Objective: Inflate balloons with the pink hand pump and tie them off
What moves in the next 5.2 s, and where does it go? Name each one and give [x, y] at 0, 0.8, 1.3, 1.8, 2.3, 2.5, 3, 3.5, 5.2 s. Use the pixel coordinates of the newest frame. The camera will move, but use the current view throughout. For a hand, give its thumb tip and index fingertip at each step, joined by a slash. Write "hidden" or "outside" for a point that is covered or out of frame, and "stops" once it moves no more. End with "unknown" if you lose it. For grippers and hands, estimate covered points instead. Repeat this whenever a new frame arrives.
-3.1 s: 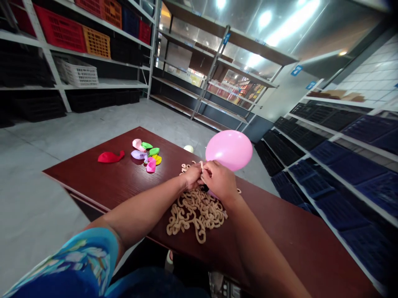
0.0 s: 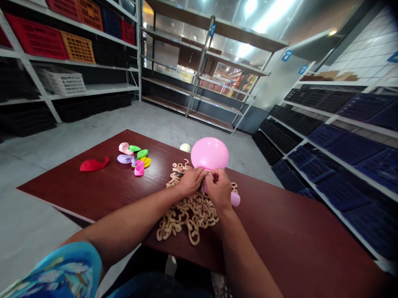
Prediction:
light pink balloon: [210, 154] [214, 150] [210, 151] [213, 145] [214, 147] [211, 149] [200, 157] [201, 157] hidden
beige elastic tie: [206, 171] [201, 173] [204, 173] [201, 172] [201, 173] [204, 173] [214, 176] [215, 176] hidden
left hand: [207, 172]/[205, 179] [202, 170]/[202, 175] [204, 170]/[202, 177] [203, 168]/[205, 174] [203, 168]/[204, 175] [203, 168]/[203, 176] [213, 181]/[205, 189] [214, 182]/[203, 188] [137, 166]/[134, 170]
right hand: [210, 174]/[211, 176] [205, 175]/[203, 168] [207, 174]/[208, 175] [206, 174]/[205, 171] [204, 174]/[206, 175] [210, 171]/[211, 174] [219, 170]/[221, 173] [220, 169]/[221, 172] [203, 178]/[210, 179]

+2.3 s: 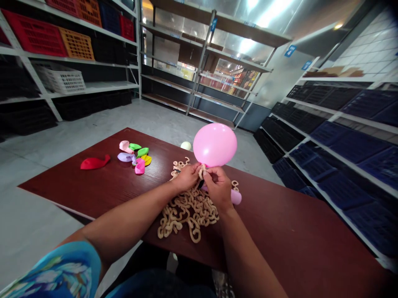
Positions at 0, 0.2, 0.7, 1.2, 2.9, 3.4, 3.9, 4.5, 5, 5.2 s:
light pink balloon: [215, 145] [213, 147] [201, 155] [202, 155] hidden hidden hidden hidden hidden hidden
bright pink balloon: [140, 167] [140, 167] [140, 167] [140, 167] [138, 166] [159, 158] [169, 143] [176, 148] [178, 149] [179, 150]
pink hand pump: [211, 189] [211, 189] [211, 189] [211, 189] [208, 187] [209, 185] [213, 174] [206, 173] stops
beige elastic tie: [202, 171] [205, 172] [215, 174] [216, 175] hidden hidden hidden hidden hidden hidden
left hand: [204, 167]/[205, 173] [204, 166]/[204, 174] [215, 180]/[207, 187] [215, 180]/[204, 187] [138, 164]/[135, 168] [159, 157]/[158, 159] [162, 141]/[171, 139] [161, 144]/[176, 145] [169, 144]/[181, 146] [174, 146]/[183, 149]
right hand: [205, 172]/[207, 173] [211, 169]/[213, 172] [220, 168]/[222, 171] [222, 167]/[222, 171] [204, 177]/[211, 177] [204, 182]/[211, 178] [209, 181]/[216, 178] [204, 181]/[213, 177] stops

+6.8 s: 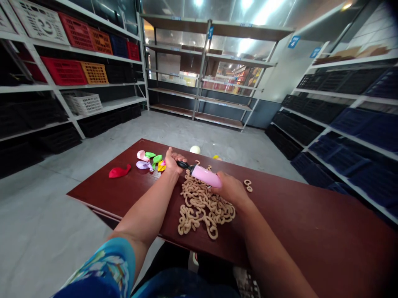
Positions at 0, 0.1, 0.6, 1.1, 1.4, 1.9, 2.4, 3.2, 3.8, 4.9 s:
bright pink balloon: hidden hidden [159, 149] [164, 147] [157, 146] [168, 146] [154, 144] [149, 142] [161, 141] [141, 140]
pink hand pump: [203, 174] [203, 174] [209, 176] [210, 176] [213, 176] [208, 177] [217, 177] [219, 177] [212, 176] [217, 175]
left hand: [171, 146]/[172, 158] [169, 145]/[170, 157] [176, 144]/[176, 155] [186, 152]/[184, 147] [179, 152]/[176, 150] [189, 154]/[183, 157] [177, 151]/[172, 153] [174, 150]/[169, 151] [188, 153]/[182, 155] [173, 149]/[168, 150]
right hand: [212, 189]/[218, 179] [216, 189]/[221, 180] [219, 189]/[224, 183] [222, 189]/[226, 184] [228, 189]/[231, 183] [218, 190]/[223, 184] [228, 190]/[232, 183] [234, 191]/[234, 184] [223, 188]/[227, 183] [232, 188]/[234, 182]

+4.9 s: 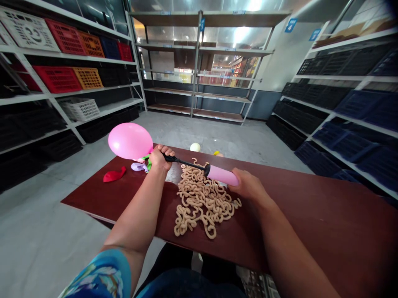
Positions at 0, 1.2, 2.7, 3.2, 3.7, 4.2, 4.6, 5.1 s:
bright pink balloon: [131, 142] [139, 141] [139, 142] [152, 146] [131, 144] [150, 141] [131, 144] [148, 140]
left hand: [166, 148]/[161, 150] [175, 151]/[169, 154] [174, 151]/[170, 152] [188, 156]/[183, 158] [169, 151]/[164, 152] [186, 155]/[180, 157] [169, 151]/[164, 152] [186, 155]/[180, 157]
right hand: [230, 184]/[232, 178] [228, 185]/[230, 179] [235, 178]/[235, 171] [229, 176]/[229, 170] [239, 176]/[238, 170] [224, 178]/[226, 173] [239, 180]/[240, 173] [224, 181]/[227, 176]

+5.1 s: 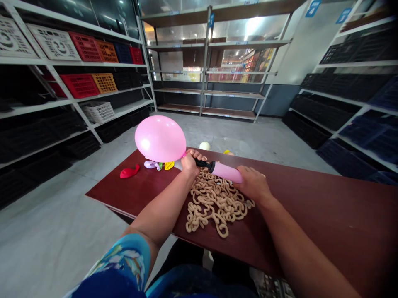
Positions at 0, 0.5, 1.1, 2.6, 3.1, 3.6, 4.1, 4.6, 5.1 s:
bright pink balloon: [160, 139] [143, 139] [157, 133] [240, 135] [269, 141] [323, 151] [321, 139] [207, 124] [232, 112]
pink hand pump: [221, 171] [235, 170] [225, 170] [234, 187] stops
left hand: [196, 153]/[191, 155] [180, 148]/[176, 149] [193, 151]/[188, 153] [204, 155]/[205, 154] unknown
right hand: [236, 180]/[239, 175] [252, 182]/[253, 176] [241, 181]/[241, 175] [220, 181]/[220, 168] unknown

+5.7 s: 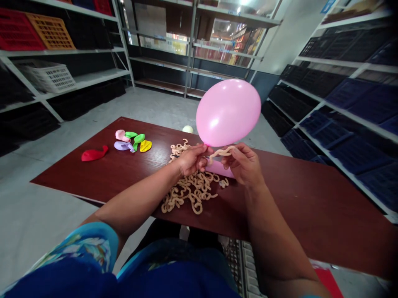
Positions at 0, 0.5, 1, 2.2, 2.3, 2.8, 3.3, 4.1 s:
bright pink balloon: [228, 113] [225, 122] [223, 117] [249, 117] [245, 110] [219, 116] [214, 115] [213, 117]
beige elastic tie: [222, 152] [223, 149] [211, 140] hidden hidden [201, 149] [203, 148] [205, 149]
left hand: [208, 145]/[211, 151] [213, 153]/[216, 159] [210, 153]/[207, 159] [204, 147]/[197, 150] [205, 147]/[199, 151] [201, 143]/[199, 152] [206, 148]/[205, 154] [204, 147]/[205, 156]
right hand: [233, 150]/[231, 152] [238, 149]/[235, 148] [215, 141]/[214, 138] [205, 147]/[204, 147] [206, 147]/[207, 150] [205, 153]/[203, 153] [206, 151]/[207, 149] [207, 149]/[206, 150]

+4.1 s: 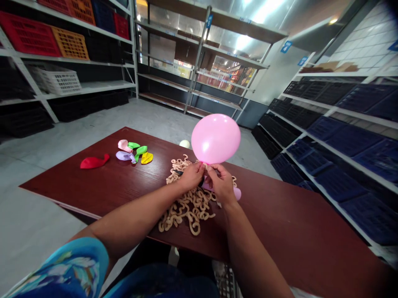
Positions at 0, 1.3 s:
bright pink balloon: [216, 139] [205, 141]
right hand: [209, 167]/[208, 168] [215, 166]/[217, 168]

